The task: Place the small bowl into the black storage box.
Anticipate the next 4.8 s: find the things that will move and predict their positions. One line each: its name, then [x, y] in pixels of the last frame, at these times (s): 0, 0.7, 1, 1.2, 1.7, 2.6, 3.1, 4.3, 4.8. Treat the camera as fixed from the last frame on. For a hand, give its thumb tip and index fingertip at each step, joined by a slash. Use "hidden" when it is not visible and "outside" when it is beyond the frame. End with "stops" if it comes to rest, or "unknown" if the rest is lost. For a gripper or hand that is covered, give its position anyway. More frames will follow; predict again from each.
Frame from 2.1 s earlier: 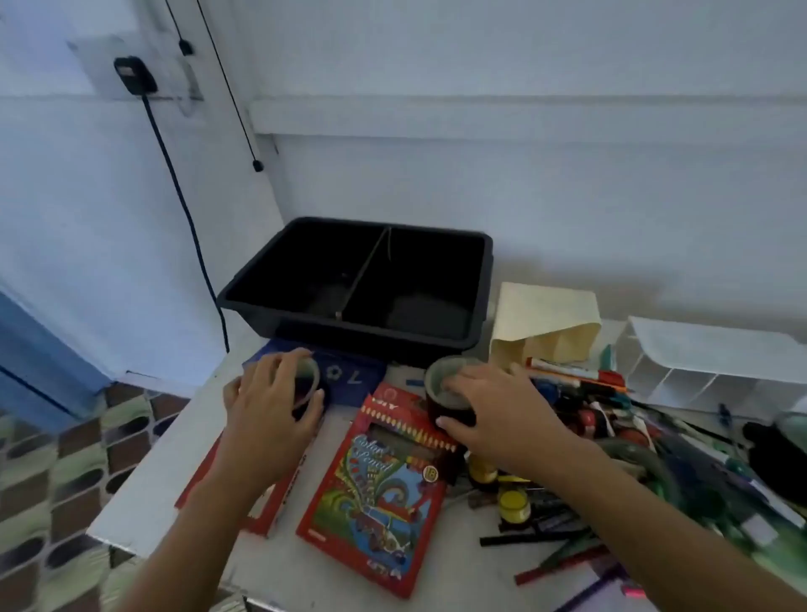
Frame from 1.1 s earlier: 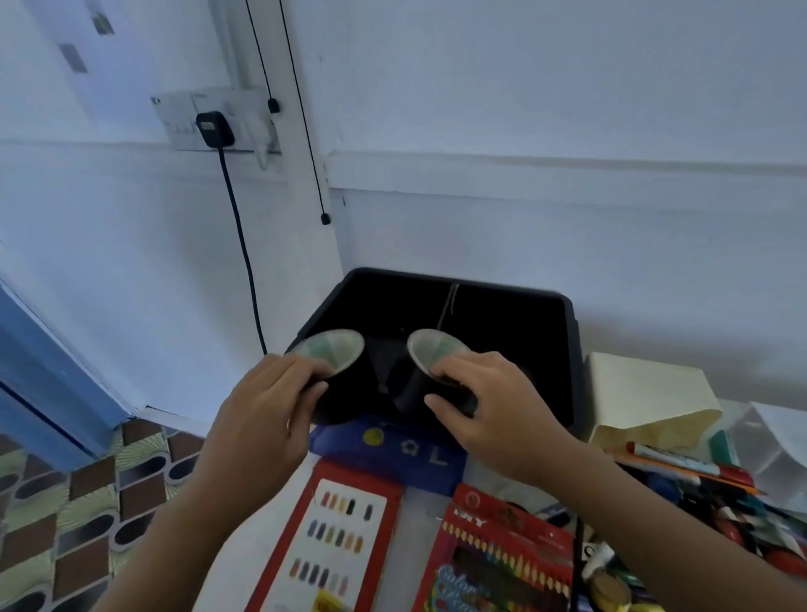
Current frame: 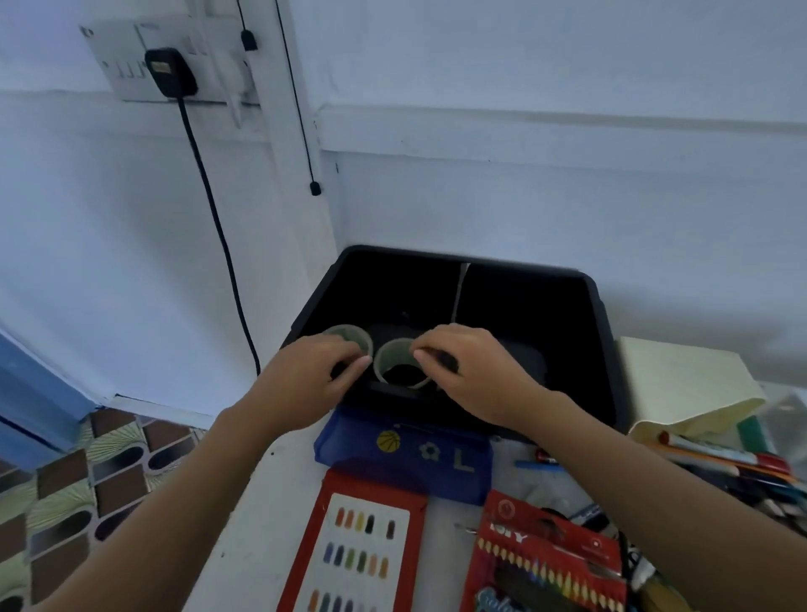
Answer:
small black bowl with pale green inside: outside outside outside outside outside [389, 279] [369, 276] [376, 309] [373, 314]
small black bowl with pale green inside: outside outside outside outside outside [517, 319] [423, 274] [419, 317] [426, 323]
left hand: [369, 357]/[357, 373] outside outside outside outside [401, 316]/[374, 326] [372, 296]/[357, 307] [400, 320]/[396, 312] [534, 461]/[519, 461]
right hand: [417, 351]/[413, 358] outside outside outside outside [517, 343]/[509, 316] [419, 299]/[407, 286] [430, 330]/[422, 322] [599, 453]/[586, 443]

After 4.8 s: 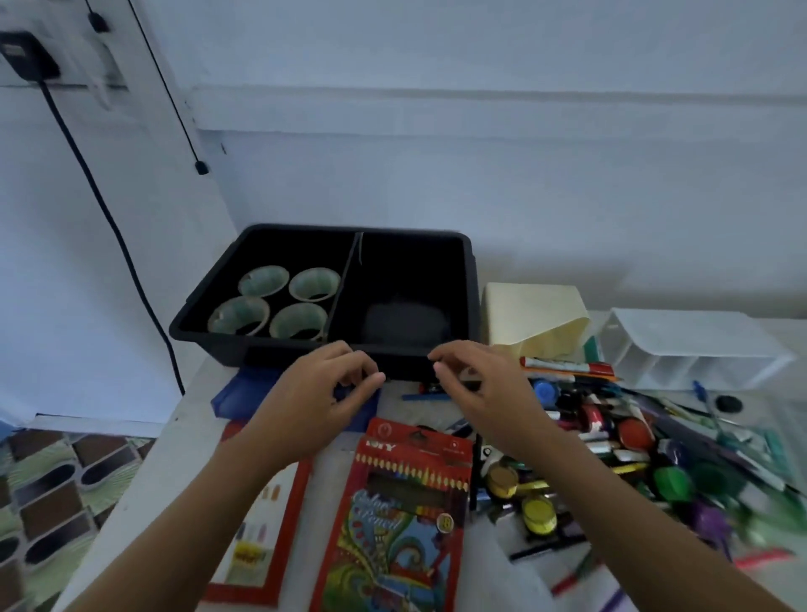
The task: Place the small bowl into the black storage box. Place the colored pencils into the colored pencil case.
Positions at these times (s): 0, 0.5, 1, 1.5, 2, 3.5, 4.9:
red colored pencil box: [397, 524] [409, 545] [414, 533] [402, 498] [416, 486] [420, 481] [425, 483]
black colored pencil: [475, 469] [475, 469] [474, 445] [477, 426] [530, 368] [483, 361] [482, 388]
left hand: [379, 375]/[376, 382] [409, 472]/[381, 411] [416, 461]/[405, 422] [402, 415]/[397, 391] [400, 374]/[401, 372] [403, 414]/[355, 360] [398, 410]/[384, 369]
right hand: [437, 365]/[430, 360] [491, 471]/[476, 447] [477, 457]/[468, 429] [486, 432]/[468, 424] [516, 364]/[509, 367] [471, 364]/[473, 334] [492, 368]/[484, 381]

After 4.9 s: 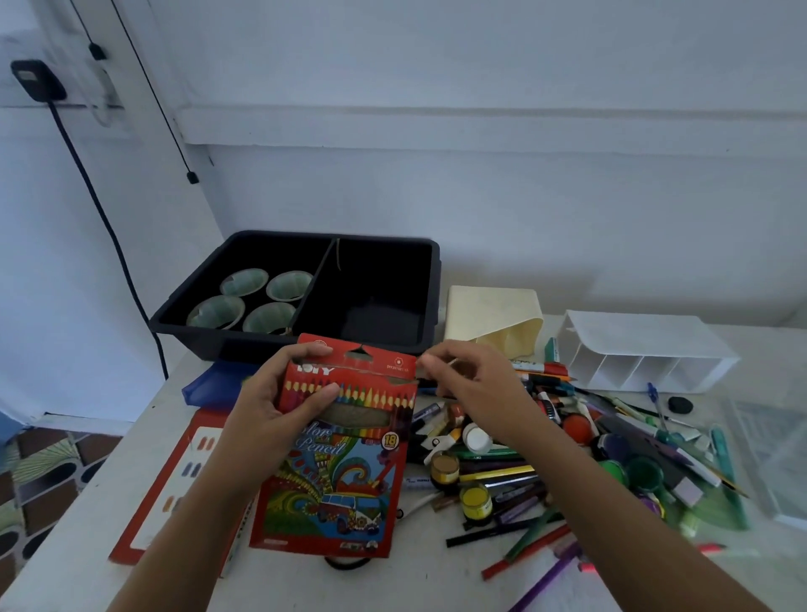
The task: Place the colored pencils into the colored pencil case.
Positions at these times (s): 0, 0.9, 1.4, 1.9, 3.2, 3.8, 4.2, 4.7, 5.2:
red colored pencil box: [335, 448] [424, 476] [398, 451] [420, 439] [473, 435] [517, 450] [502, 444] [501, 453] [481, 439]
purple colored pencil: [547, 579] [577, 601] [619, 504] [589, 362] [770, 370] outside hidden hidden hidden
bright pink colored pencil: [706, 549] [706, 549] [706, 549] [706, 549] [706, 549] [706, 549] [706, 549] [625, 543] [589, 372]
left hand: [332, 391]/[324, 354] [419, 413]/[415, 382] [385, 390]/[379, 360] [419, 392]/[416, 343] [475, 361]/[473, 335] [521, 395]/[526, 356] [492, 382]/[499, 351] [487, 391]/[494, 360] [481, 391]/[481, 344]
right hand: [426, 357]/[420, 369] [539, 592]/[524, 573] [541, 503]/[531, 495] [516, 355]/[495, 349] [567, 348]/[552, 363] [607, 394]/[603, 403] [621, 549]/[607, 528] [616, 538]/[603, 525] [616, 382]/[582, 362]

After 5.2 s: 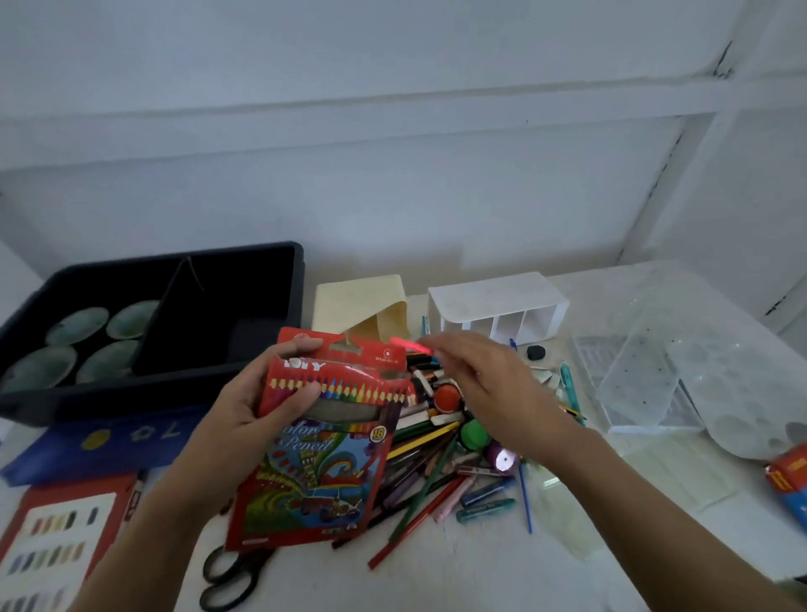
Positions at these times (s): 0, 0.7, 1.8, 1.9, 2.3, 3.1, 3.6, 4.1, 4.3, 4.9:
red colored pencil box: [320, 439] [281, 459] [278, 434] [277, 439] [273, 459] [276, 436] [270, 454] [270, 439] [276, 435] [280, 449]
bright pink colored pencil: [414, 347] [343, 348] [329, 399] hidden hidden hidden hidden hidden hidden hidden
dark green colored pencil: [425, 488] [425, 488] [425, 488] [425, 488] [402, 519] [362, 345] [330, 353] [337, 324] [345, 332] hidden
left hand: [310, 392]/[312, 343] [291, 396]/[294, 354] [265, 373]/[275, 340] [265, 378]/[272, 347] [263, 402]/[273, 370] [273, 394]/[279, 340] [276, 400]/[277, 346] [269, 388]/[271, 340] [275, 381]/[279, 335] [274, 391]/[281, 347]
right hand: [443, 351]/[415, 338] [337, 366]/[330, 344] [363, 338]/[345, 360] [377, 350]/[358, 356] [411, 502]/[395, 498] [392, 339]/[371, 332] [326, 368]/[324, 344] [352, 292]/[370, 269] [346, 316]/[347, 304] [349, 379]/[359, 378]

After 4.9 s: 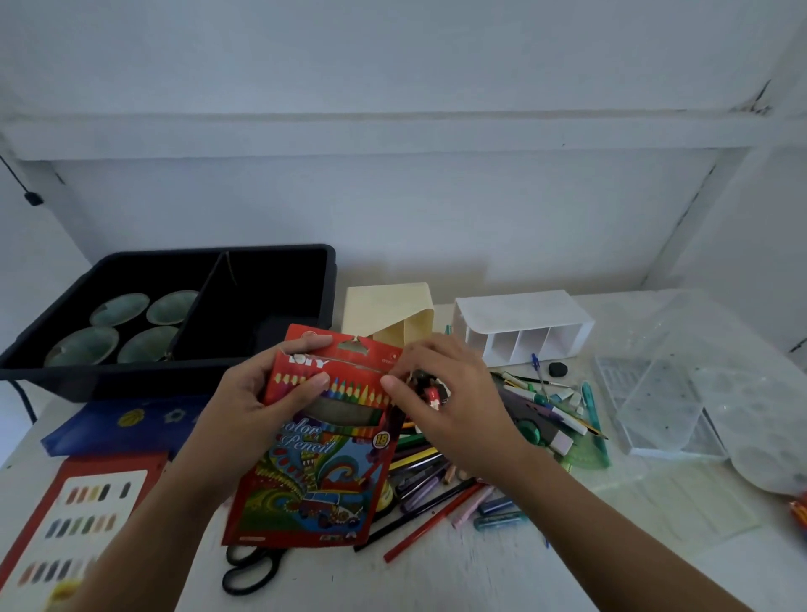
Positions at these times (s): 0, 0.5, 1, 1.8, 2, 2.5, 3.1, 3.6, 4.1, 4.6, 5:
red colored pencil box: [318, 439] [286, 473] [287, 474] [315, 459] [318, 447] [317, 436] [324, 428] [299, 469] [293, 481] [266, 459] [268, 433]
red colored pencil: [432, 522] [402, 544] [417, 462] [424, 299] [395, 326] [381, 333] hidden hidden hidden hidden hidden
black colored pencil: [411, 517] [411, 517] [411, 517] [411, 517] [411, 517] [411, 517] [411, 517] [411, 517] [384, 528] [381, 515] [409, 369]
left hand: [316, 383]/[323, 342] [282, 418]/[285, 373] [274, 416]/[275, 372] [335, 413]/[334, 357] [332, 406]/[329, 348] [331, 395]/[327, 345] [328, 379]/[325, 333] [291, 406]/[286, 393] [292, 479]/[279, 426] [258, 441]/[239, 390] [264, 413]/[245, 361]
right hand: [388, 377]/[393, 378] [414, 546]/[404, 536] [423, 466]/[414, 464] [369, 375]/[350, 367] [364, 355]/[364, 325] [380, 312]/[387, 286] [393, 347]/[388, 343] [412, 488]/[414, 491] [425, 514]/[403, 506] [422, 489]/[409, 488] [438, 379]/[430, 376]

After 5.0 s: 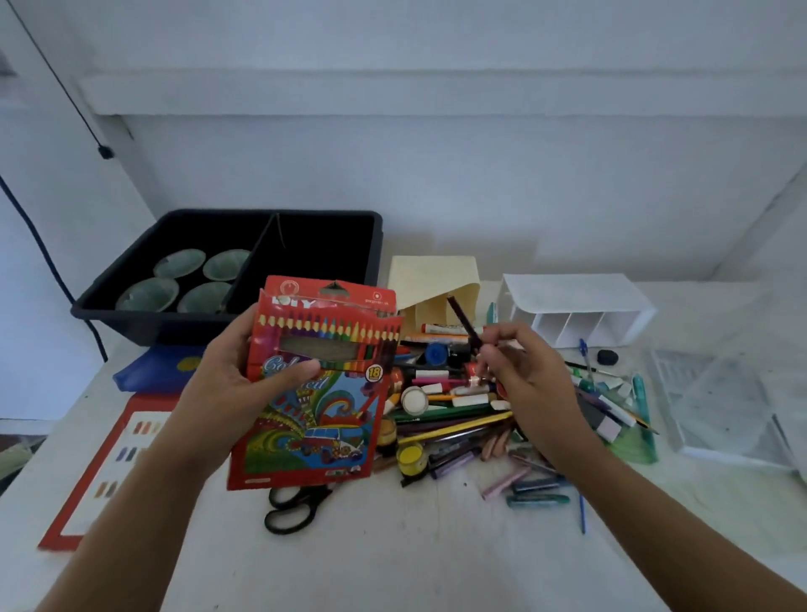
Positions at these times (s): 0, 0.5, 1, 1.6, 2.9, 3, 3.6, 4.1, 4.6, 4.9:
red colored pencil box: [317, 385] [350, 381] [350, 381] [357, 379] [343, 409] [342, 411] [337, 400] [342, 389] [355, 389] [365, 389]
black colored pencil: [469, 331] [427, 296] [441, 262] [443, 269] hidden hidden hidden hidden hidden hidden
dark brown colored pencil: [435, 467] [435, 467] [435, 467] [435, 467] [436, 462] [436, 462] [461, 358] [421, 320] [450, 295] [427, 308]
left hand: [314, 365]/[298, 314] [363, 347]/[362, 317] [366, 341]/[359, 315] [355, 303]/[371, 313] [327, 345]/[339, 341] [327, 346]/[338, 343] [321, 338]/[335, 337] [354, 345]/[351, 321] [376, 358]/[366, 322] [383, 339]/[378, 321]
right hand: [486, 351]/[478, 346] [435, 296]/[420, 294] [434, 268]/[448, 234] [423, 287]/[420, 303] [473, 463]/[456, 445] [473, 466]/[456, 442] [476, 367]/[468, 362] [433, 316]/[415, 307] [436, 269]/[442, 236] [429, 281]/[409, 291]

